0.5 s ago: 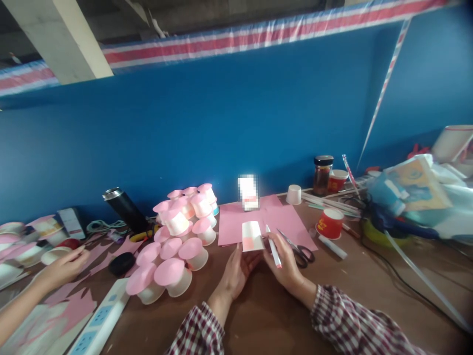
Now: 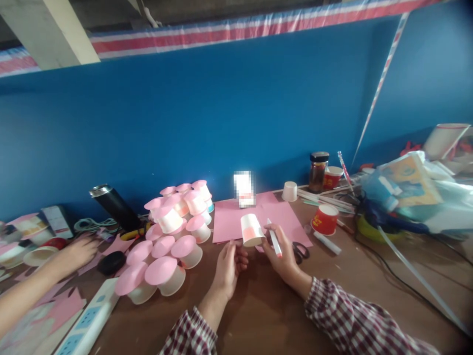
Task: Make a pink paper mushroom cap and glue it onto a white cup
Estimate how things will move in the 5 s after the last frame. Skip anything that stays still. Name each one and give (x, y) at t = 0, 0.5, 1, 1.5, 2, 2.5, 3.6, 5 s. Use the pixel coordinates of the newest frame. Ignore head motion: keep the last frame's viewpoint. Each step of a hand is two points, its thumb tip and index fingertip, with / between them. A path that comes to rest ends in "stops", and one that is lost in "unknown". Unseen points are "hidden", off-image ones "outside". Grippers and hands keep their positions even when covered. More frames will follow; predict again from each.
white paper cup with orange print: (251, 230) (249, 232) (243, 232) (244, 232) (239, 240) stops
white marker with red end: (275, 242) (272, 242) (264, 250) (266, 247) (260, 257) (265, 256) stops
left hand: (236, 241)/(241, 247) (256, 256)/(257, 250) (255, 251)/(256, 249) (232, 243)/(236, 237) (225, 238)/(243, 234) (238, 243)/(249, 237) (242, 246)/(247, 239) (238, 244)/(248, 239)
right hand: (265, 239)/(265, 229) (264, 238)/(265, 229) (257, 245)/(252, 241) (259, 242)/(255, 238) (255, 251)/(247, 246) (256, 251)/(250, 244) stops

